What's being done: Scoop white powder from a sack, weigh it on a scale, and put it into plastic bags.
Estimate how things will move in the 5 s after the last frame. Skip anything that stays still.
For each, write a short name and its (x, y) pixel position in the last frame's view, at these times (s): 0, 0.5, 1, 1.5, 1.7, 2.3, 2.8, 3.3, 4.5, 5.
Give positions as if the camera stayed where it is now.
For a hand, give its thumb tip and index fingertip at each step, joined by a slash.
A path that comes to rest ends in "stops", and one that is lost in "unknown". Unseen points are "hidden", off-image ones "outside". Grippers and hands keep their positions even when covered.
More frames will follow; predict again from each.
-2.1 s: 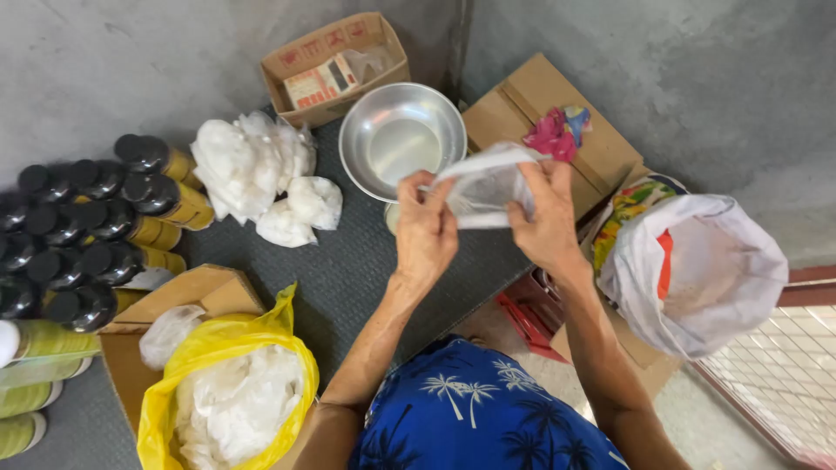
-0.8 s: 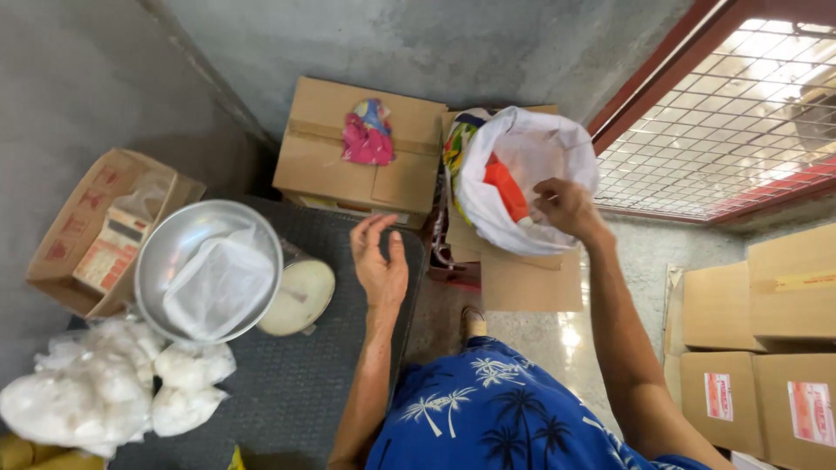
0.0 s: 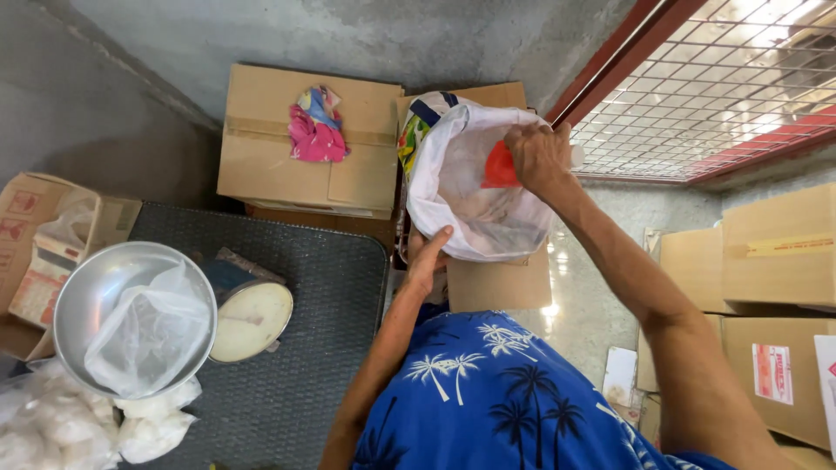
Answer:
red plastic scoop: (502, 166) (521, 131) (503, 211) (488, 205) (491, 195) (494, 212) (494, 203) (493, 188) hidden hidden
white sack with colorful print: (481, 180) (491, 134) (486, 191) (481, 186) (476, 183) (504, 196) (507, 205) (490, 173) (502, 186) (499, 176)
left hand: (449, 230)/(436, 215) (457, 137)/(463, 130) (441, 223)/(423, 205) (478, 134)/(461, 88) (468, 126)/(454, 118) (521, 154)/(521, 130) (500, 181)/(495, 154) (454, 132)/(437, 115) (530, 204)/(518, 182) (524, 191)/(514, 168)
right hand: (517, 148)/(511, 144) (548, 117)/(542, 119) (519, 200)/(517, 194) (503, 212)/(511, 197) (503, 204)/(513, 193) (494, 214)/(505, 196) (504, 198)/(514, 191) (507, 189)/(514, 181) (504, 211)/(511, 211) (505, 185)/(495, 177)

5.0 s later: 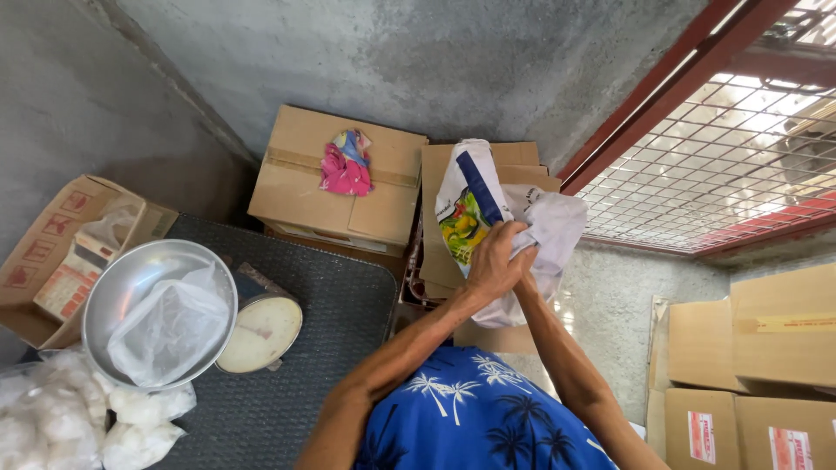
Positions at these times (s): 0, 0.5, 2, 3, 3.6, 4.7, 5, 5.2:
clear plastic bag: (169, 326) (169, 326) (169, 326) (169, 326) (157, 350) (167, 343) (151, 361) (147, 364)
red plastic scoop: hidden (509, 240) (522, 253) (278, 364) (141, 412) (42, 439) outside outside
white sack with colorful print: (509, 232) (522, 231) (492, 230) (475, 268) stops
left hand: (532, 250)/(524, 227) (511, 188)/(511, 164) (467, 183)/(457, 166) outside/(14, 468) (58, 426)/(55, 426) (75, 401)/(76, 390) (55, 423)/(55, 408) (46, 433)/(47, 417)
right hand: (518, 237)/(509, 228) (517, 250)/(531, 247) (544, 273)/(555, 274) (315, 356)/(324, 345) (166, 397)/(168, 381) (71, 418)/(43, 421) (34, 440)/outside (1, 453)/outside

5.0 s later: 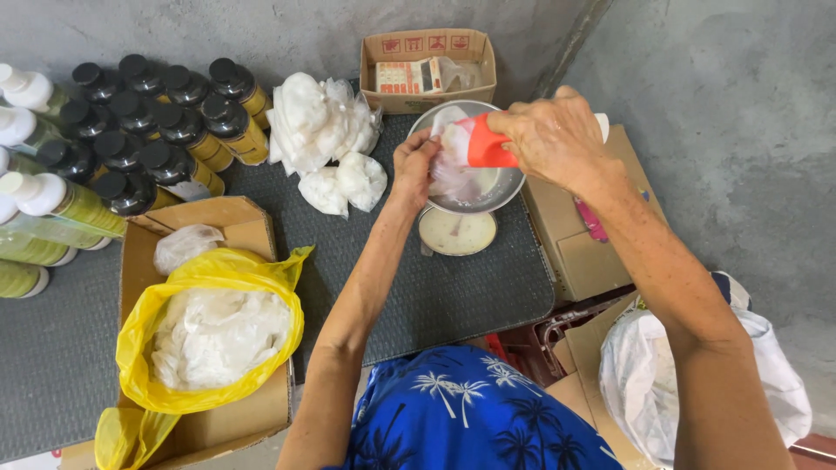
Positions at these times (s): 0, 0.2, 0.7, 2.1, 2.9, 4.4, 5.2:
clear plastic bag: (452, 163) (449, 162) (448, 159) (447, 139) (447, 139) (455, 130) (461, 155)
red plastic scoop: (487, 141) (474, 142) (481, 150) (732, 420) (678, 372) stops
left hand: (437, 140)/(441, 133) (427, 140)/(432, 133) (427, 144)/(430, 135) (703, 357)/(714, 349) (631, 315)/(642, 313) (415, 110)/(419, 109) (408, 136)/(416, 140)
right hand: (508, 149)/(500, 131) (498, 136)/(489, 137) (499, 146)/(489, 139) (800, 445)/(819, 451) (743, 311)/(738, 301) (498, 97)/(493, 93) (511, 131)/(502, 124)

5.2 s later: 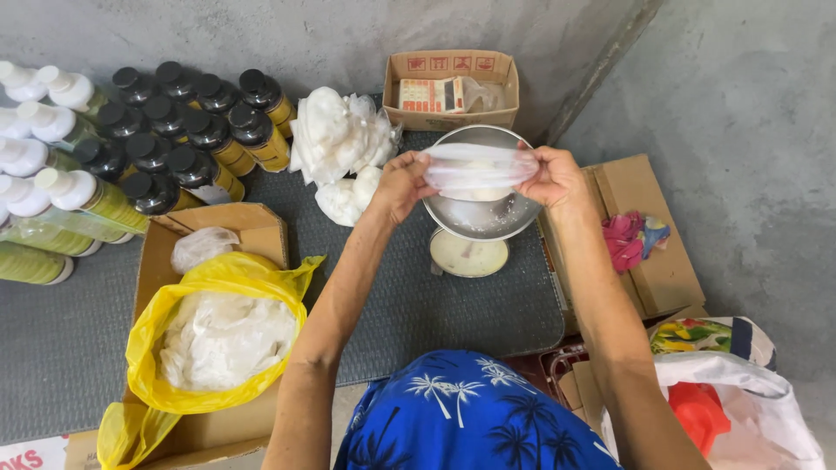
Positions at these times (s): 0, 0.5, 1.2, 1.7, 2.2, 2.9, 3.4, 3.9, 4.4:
clear plastic bag: (478, 172) (470, 188) (491, 162) stops
red plastic scoop: (698, 414) (698, 414) (698, 414) (698, 414) (746, 399) (713, 403) (729, 406) (746, 411) (773, 422)
white sack with colorful print: (716, 402) (716, 402) (716, 402) (716, 402) (730, 384) (750, 390) (782, 418) (802, 414) (756, 375)
left hand: (425, 154)/(432, 158) (443, 187)/(450, 171) (539, 190)/(553, 157) (688, 305)/(700, 286) (701, 352)/(723, 313) (815, 351)/(828, 325) (827, 429)/outside outside (788, 313)/(794, 294)
right hand: (529, 151)/(520, 144) (493, 190)/(485, 177) (570, 214)/(577, 175) (765, 438)/(792, 437) (807, 427)/(796, 423) (754, 427)/(764, 423) (740, 398)/(746, 402) (775, 409)/(788, 417) (803, 465)/outside

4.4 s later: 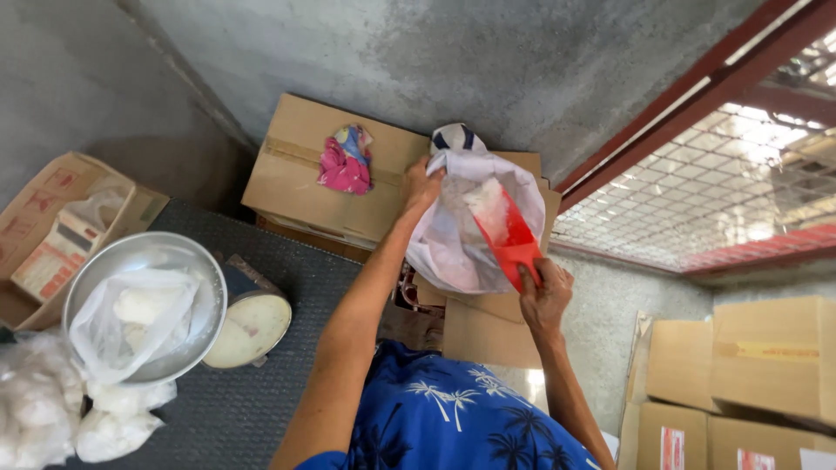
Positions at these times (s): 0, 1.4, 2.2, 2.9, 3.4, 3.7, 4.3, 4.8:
clear plastic bag: (133, 320) (125, 358) (121, 350) (99, 328) stops
red plastic scoop: (508, 235) (161, 332) (94, 349) (257, 269) (495, 254) (499, 239) (477, 233) (478, 230)
white sack with colorful print: (477, 215) (459, 262) (459, 262) (459, 262) (459, 262) (469, 241) (473, 222) (486, 233)
left hand: (441, 168)/(432, 152) (23, 401)/(36, 393) (18, 396)/(26, 384) outside (366, 292)/(343, 272) (415, 283)/(393, 256) (451, 188)/(443, 169) (473, 208)/(471, 181)
right hand: (522, 267)/(532, 268) (122, 375)/(116, 357) (19, 407)/(1, 427) (243, 314)/(247, 302) (500, 279)/(511, 266) (502, 247)/(500, 249) (489, 243)/(484, 238) (480, 241)/(488, 230)

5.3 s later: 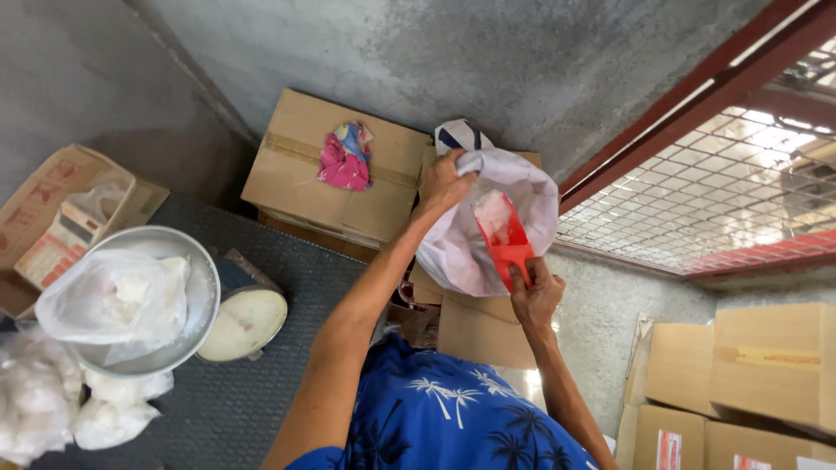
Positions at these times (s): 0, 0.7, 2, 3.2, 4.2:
clear plastic bag: (118, 298) (118, 298) (108, 356) (101, 354) (40, 398)
red plastic scoop: (504, 238) (506, 262) outside outside (489, 287)
white sack with colorful print: (486, 215) (481, 246) (451, 275) stops
left hand: (474, 171)/(468, 153) (449, 216)/(432, 193) (45, 365)/(46, 350) (42, 369)/(38, 352) (176, 345)/(146, 338)
right hand: (511, 267)/(523, 269) (536, 284)/(553, 279) (85, 371)/(50, 376) (66, 349)/(68, 367) (522, 279)/(531, 270)

